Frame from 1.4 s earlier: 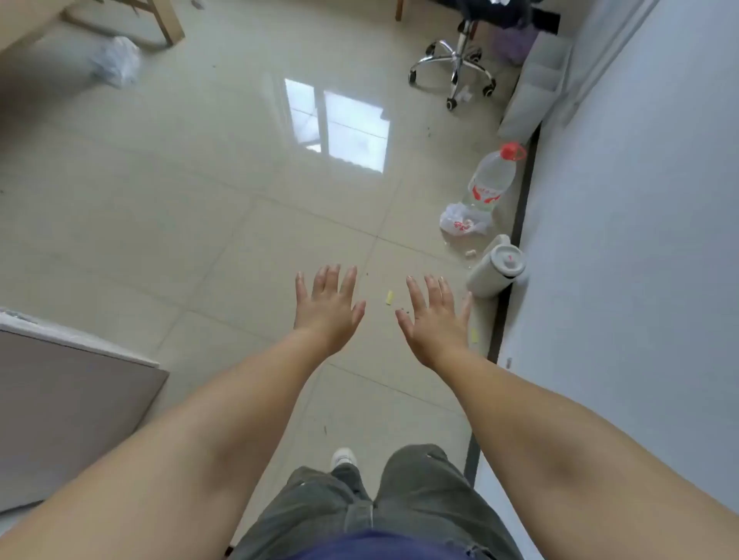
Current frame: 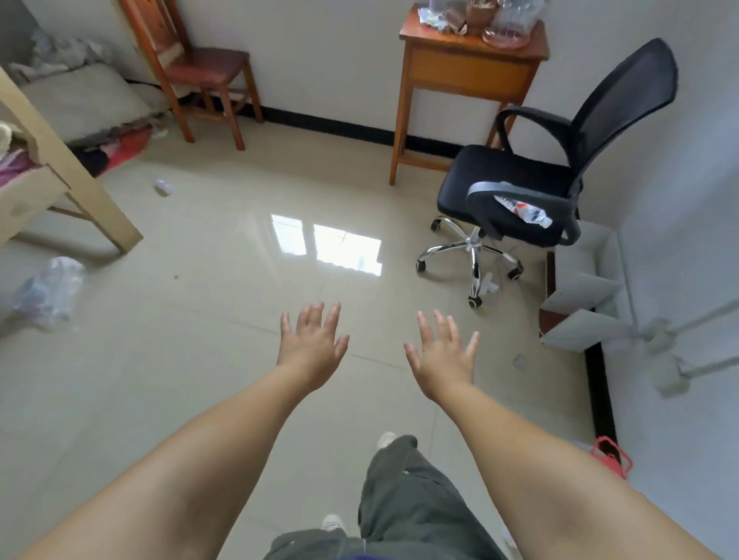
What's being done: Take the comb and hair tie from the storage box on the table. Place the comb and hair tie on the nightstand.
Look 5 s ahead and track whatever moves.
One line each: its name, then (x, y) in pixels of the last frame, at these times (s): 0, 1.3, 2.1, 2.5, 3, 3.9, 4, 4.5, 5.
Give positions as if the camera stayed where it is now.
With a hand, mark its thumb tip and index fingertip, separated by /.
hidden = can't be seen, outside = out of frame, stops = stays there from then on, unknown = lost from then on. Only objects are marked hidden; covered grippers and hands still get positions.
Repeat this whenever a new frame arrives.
pair of teal combs: hidden outside outside outside outside outside outside (319, 18) (204, 119)
beige scrunchie with yellow hair ties: hidden hidden outside outside outside outside outside (311, 26) (215, 141)
translucent plastic drawer: hidden outside outside outside (461, 3) (461, 3) (461, 3) hidden hidden
left hand: (343, 332)/(333, 300) (420, 4)/outside outside outside outside outside outside (303, 42)/(301, 36) (211, 146)/(208, 141)
right hand: (409, 341)/(421, 310) (449, 13)/(456, 10) outside outside outside outside outside (328, 31)/(326, 34) (219, 124)/(216, 133)

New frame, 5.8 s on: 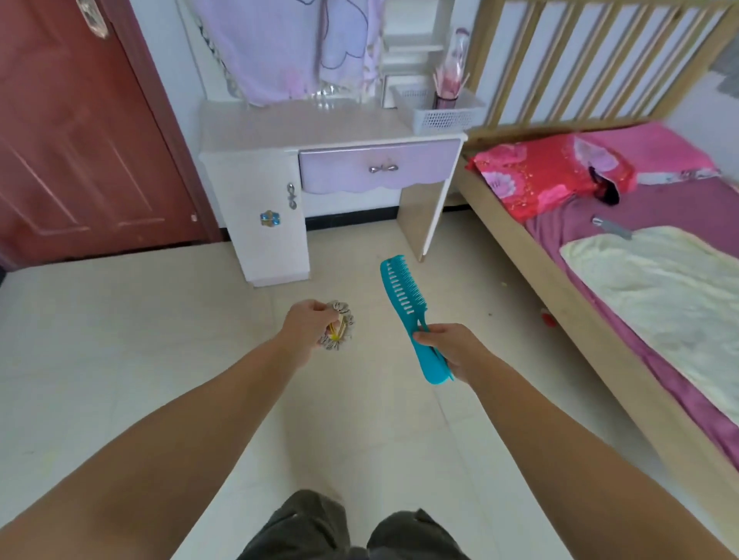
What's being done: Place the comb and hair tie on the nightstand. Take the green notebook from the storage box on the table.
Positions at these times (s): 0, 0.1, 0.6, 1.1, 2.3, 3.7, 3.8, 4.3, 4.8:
pair of teal combs: (416, 320) (416, 277) (404, 150) (377, 116) (373, 117) hidden hidden hidden hidden
beige scrunchie with yellow hair ties: (335, 324) (344, 280) (362, 153) (354, 121) (355, 127) hidden hidden hidden hidden
left hand: (337, 313)/(336, 311) (347, 267)/(345, 265) (362, 150)/(362, 149) (352, 116)/(352, 118) (345, 125)/(349, 122) outside outside unknown
right hand: (411, 335)/(413, 335) (412, 290)/(414, 292) (403, 160)/(403, 164) (378, 124)/(378, 129) (394, 125)/(401, 127) outside unknown

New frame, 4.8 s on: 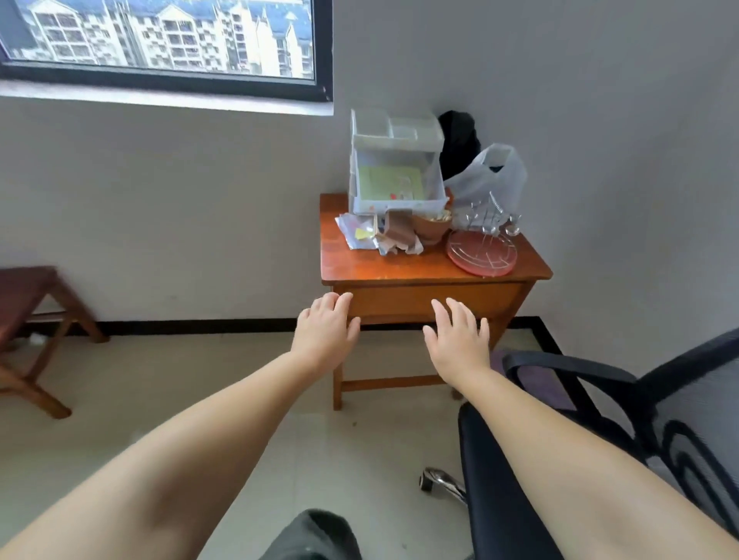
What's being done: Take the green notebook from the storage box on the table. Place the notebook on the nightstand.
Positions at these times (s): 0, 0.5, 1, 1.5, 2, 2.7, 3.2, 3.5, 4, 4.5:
green notebook with cartoon animals: (390, 182) (390, 182) (390, 176) (416, 200) (406, 184) (237, 234) outside hidden hidden hidden
translucent plastic drawer: (397, 189) (397, 189) (397, 189) (403, 170) (397, 149) (376, 157) hidden hidden hidden hidden
left hand: (356, 316)/(348, 293) (366, 211)/(359, 187) (368, 203)/(355, 190) (372, 178)/(358, 172) (363, 155)/(346, 156) (227, 261)/(226, 248) outside unknown
right hand: (429, 326)/(436, 301) (407, 181)/(416, 170) (407, 166)/(407, 173) (425, 179)/(418, 185) (409, 166)/(407, 174) (272, 231)/(263, 226) outside unknown

